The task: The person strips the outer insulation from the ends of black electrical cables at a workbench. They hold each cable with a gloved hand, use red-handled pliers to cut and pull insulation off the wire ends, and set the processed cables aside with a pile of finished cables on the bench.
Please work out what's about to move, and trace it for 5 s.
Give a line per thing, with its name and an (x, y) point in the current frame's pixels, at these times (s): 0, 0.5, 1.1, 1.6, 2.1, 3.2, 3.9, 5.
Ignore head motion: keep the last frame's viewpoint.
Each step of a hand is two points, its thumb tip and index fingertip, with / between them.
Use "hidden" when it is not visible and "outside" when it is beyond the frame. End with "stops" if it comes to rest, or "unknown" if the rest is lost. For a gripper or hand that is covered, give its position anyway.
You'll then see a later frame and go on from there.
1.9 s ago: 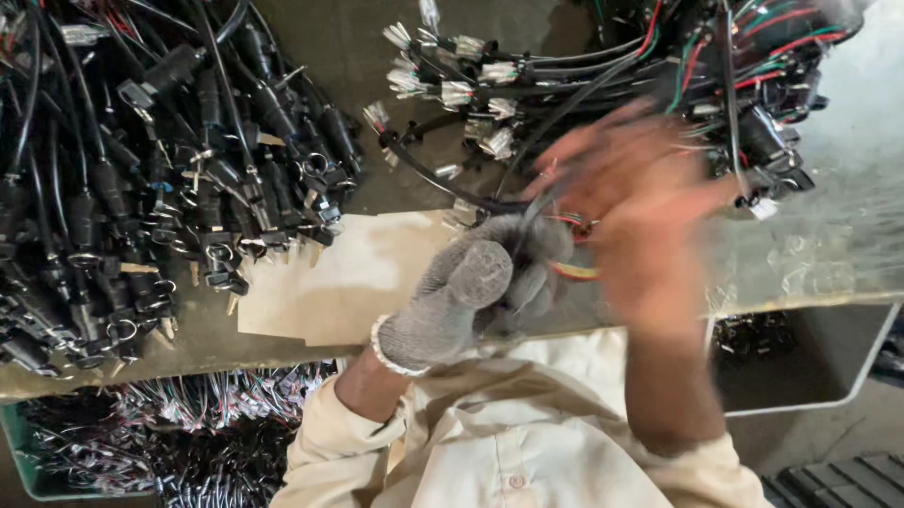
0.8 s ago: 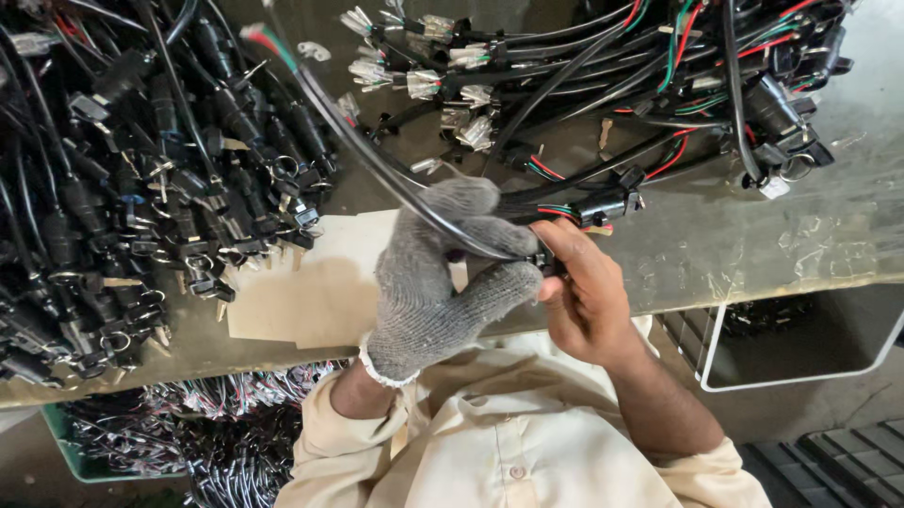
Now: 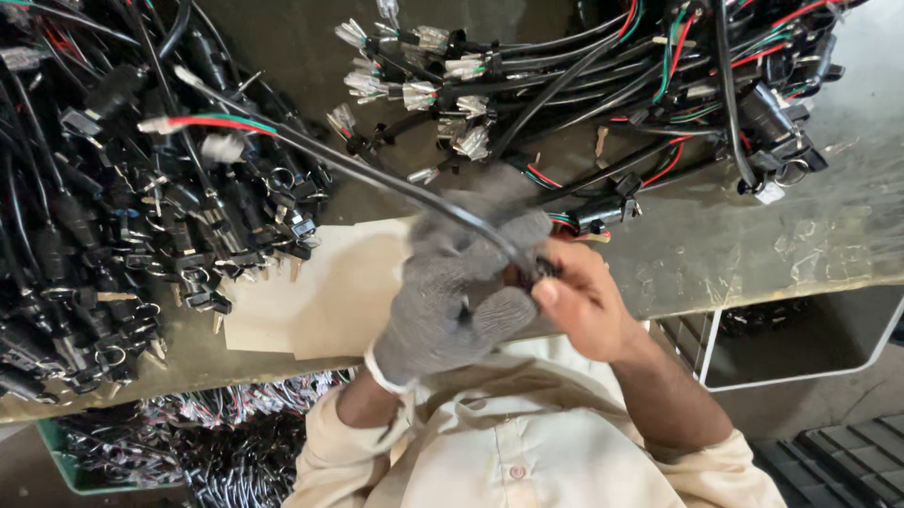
red-handled pliers: (579, 236) (579, 236) (579, 236) (558, 209) (536, 245) (552, 284) (568, 297) (524, 289)
black cable with key switch: (410, 190) (392, 346) (429, 161) (488, 158) (595, 217) (592, 226) (615, 255) (570, 205)
left hand: (530, 308)/(531, 242) (510, 375)/(528, 340) (471, 276)/(486, 239) (450, 279)/(462, 243) (486, 315)/(501, 239) (498, 354)/(497, 266) (513, 362)/(521, 270) (488, 319)/(471, 239)
right hand: (531, 285)/(510, 277) (517, 366)/(476, 332) (497, 325)/(524, 246) (536, 248)/(556, 202) (546, 265)/(531, 221) (517, 293)/(532, 253) (542, 299)/(538, 257) (495, 264)/(530, 254)

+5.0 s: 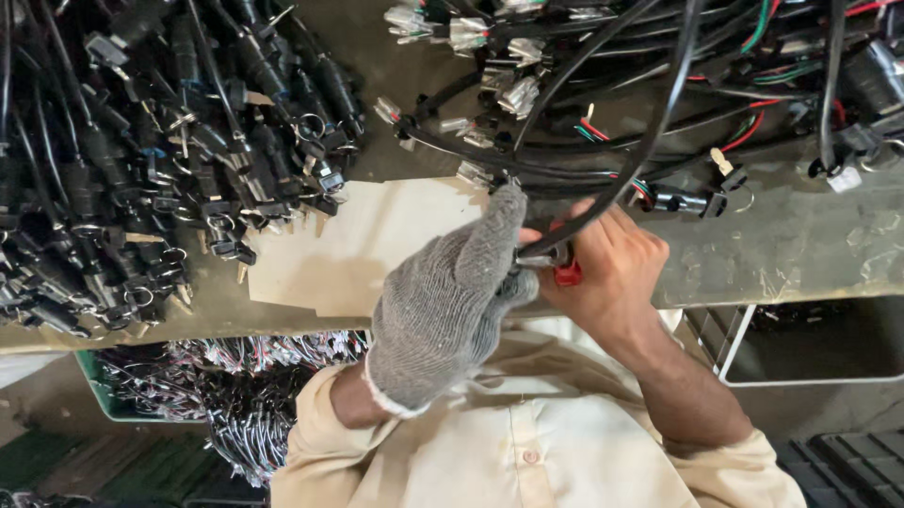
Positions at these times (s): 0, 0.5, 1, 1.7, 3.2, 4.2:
red-handled pliers: (559, 264) (572, 283) (572, 279) (517, 244) stops
black cable with key switch: (629, 172) (655, 270) (663, 275) hidden hidden hidden
black cable with key switch: hidden hidden hidden hidden outside (874, 72)
left hand: (521, 292)/(513, 203) (521, 346)/(537, 259) (523, 349)/(549, 260) (274, 176)/(175, 122) (595, 290)/(631, 226) (657, 294)/(661, 250)
right hand: (531, 234)/(571, 227) (523, 283)/(551, 249) (501, 263)/(546, 250) (651, 136)/(689, 72) outside (821, 171)/(840, 130)

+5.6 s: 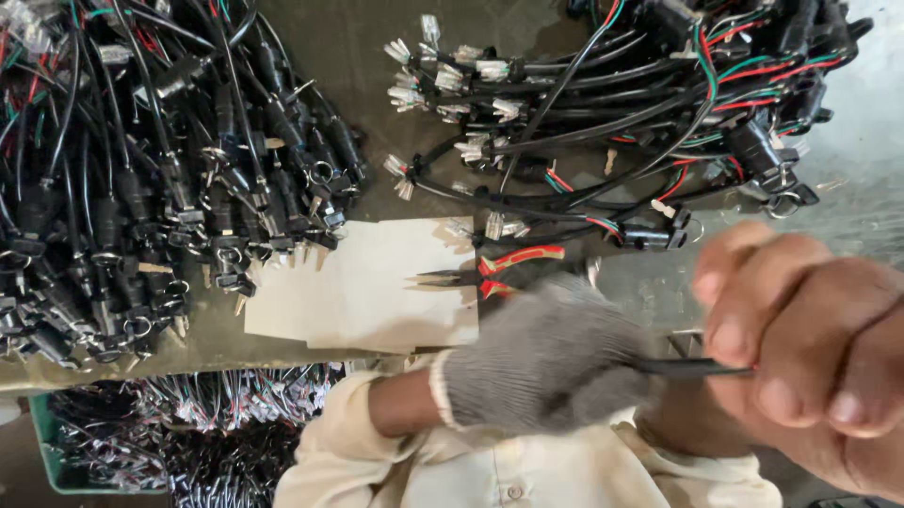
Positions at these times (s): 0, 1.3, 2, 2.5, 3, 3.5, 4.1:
red-handled pliers: (497, 270) (497, 270) (497, 270) (497, 270) (497, 267) (496, 264) (541, 249)
black cable with key switch: (678, 368) (390, 250) (501, 168) (437, 227) (501, 177) (497, 175) (615, 246)
left hand: (629, 395)/(636, 372) (543, 294)/(530, 260) (523, 265)/(514, 214) (519, 332)/(546, 285) (521, 284)/(529, 245) (437, 259)/(451, 233) (481, 280)/(505, 228)
right hand: (864, 406)/(773, 332) (562, 282)/(543, 243) (545, 271)/(531, 239) (522, 325)/(492, 309) (538, 277)/(558, 236) (496, 305)/(518, 259) (544, 276)/(542, 240)

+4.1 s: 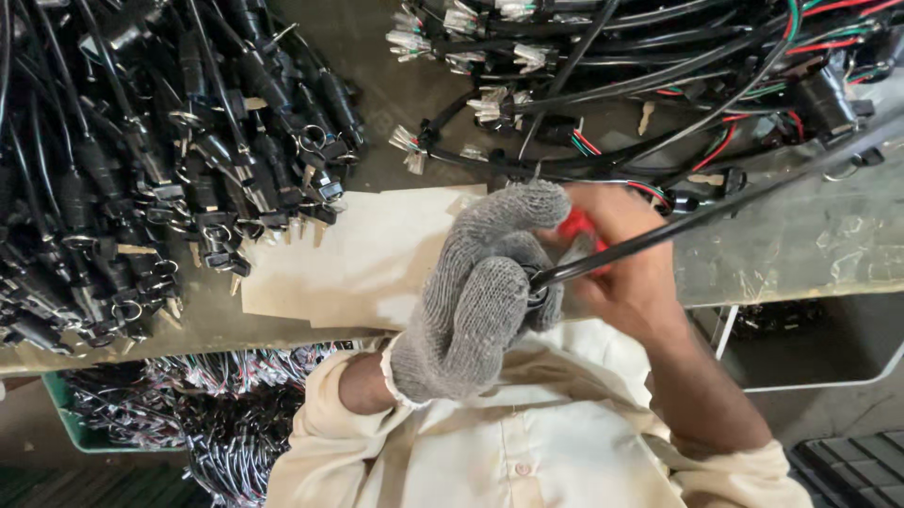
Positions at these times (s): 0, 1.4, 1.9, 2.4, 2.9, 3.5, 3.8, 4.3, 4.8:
red-handled pliers: (573, 227) (574, 260) (583, 269) (558, 249) (571, 236) stops
black cable with key switch: (671, 229) (631, 158) (678, 245) (658, 205) hidden hidden hidden hidden hidden
black cable with key switch: hidden hidden hidden hidden hidden (862, 79) (739, 158) (569, 196) (502, 300)
left hand: (511, 271)/(533, 204) (508, 279)/(524, 213) (549, 341)/(564, 245) (525, 277)/(514, 196) (319, 206)/(207, 142) (525, 250)/(511, 189) (560, 320)/(560, 262) (517, 272)/(554, 266) (408, 285)/(462, 255)
right hand: (566, 249)/(566, 210) (554, 265)/(583, 243) (509, 260)/(548, 245) (539, 247)/(567, 215) (708, 112)/(710, 72) (758, 121)/(763, 98) (597, 267)/(579, 260) (623, 271)/(625, 219) (510, 335)/(510, 299)

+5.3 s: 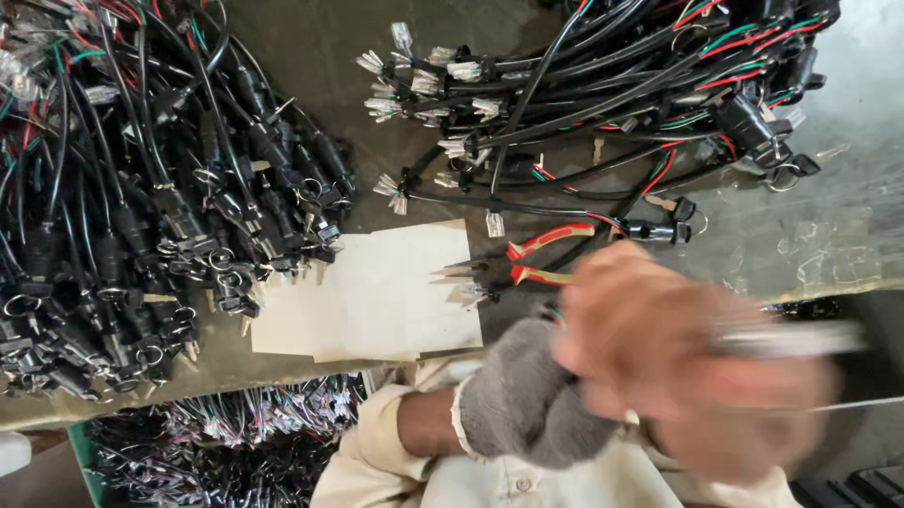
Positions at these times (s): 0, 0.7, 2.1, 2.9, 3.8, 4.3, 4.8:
red-handled pliers: (527, 261) (527, 261) (527, 261) hidden (590, 251) (565, 263) (557, 278)
black cable with key switch: (664, 346) (474, 201) (462, 207) (479, 175) (558, 186) (572, 199) (558, 190)
left hand: (589, 376)/(590, 356) (500, 279)/(511, 245) (539, 296)/(540, 234) (529, 287)/(532, 253) (500, 292)/(524, 254) (526, 340)/(531, 254) (521, 300)/(499, 231)
right hand: (801, 372)/(674, 385) (538, 279)/(501, 234) (540, 287)/(514, 275) (563, 283)/(570, 239) (552, 256)/(564, 233) (514, 269)/(560, 250) (550, 283)/(571, 260)

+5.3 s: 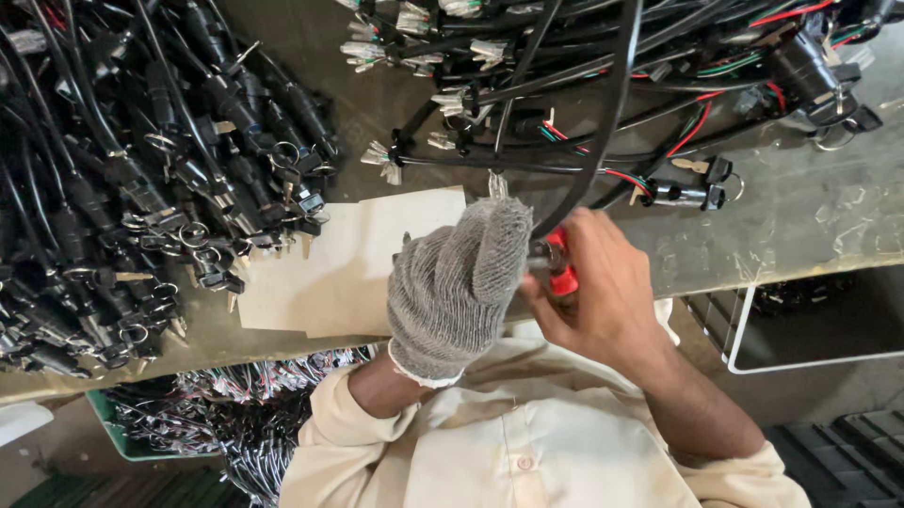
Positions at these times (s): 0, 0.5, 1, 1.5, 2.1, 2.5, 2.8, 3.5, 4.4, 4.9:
red-handled pliers: (555, 260) (576, 265) (539, 236) (575, 212) stops
black cable with key switch: (593, 158) (626, 195) (154, 115) (170, 91) stops
black cable with key switch: hidden hidden hidden hidden (742, 163) (442, 268) (368, 241) (684, 255) (387, 214) (474, 140)
left hand: (517, 269)/(502, 206) (529, 323)/(544, 231) (260, 234)/(157, 180) (467, 224)/(428, 155) (527, 208)/(534, 173) (457, 226)/(476, 178) (469, 286)/(483, 268) (540, 311)/(565, 287) (544, 255)/(521, 214) (545, 252)/(528, 201)
right hand: (540, 272)/(561, 230) (502, 257)/(541, 238) (508, 250)/(542, 162) outside (774, 221)/(664, 235) (476, 318)/(500, 300) (513, 283)/(533, 217) (895, 177)/(875, 165) (554, 243)/(545, 200) (551, 244)/(534, 239)

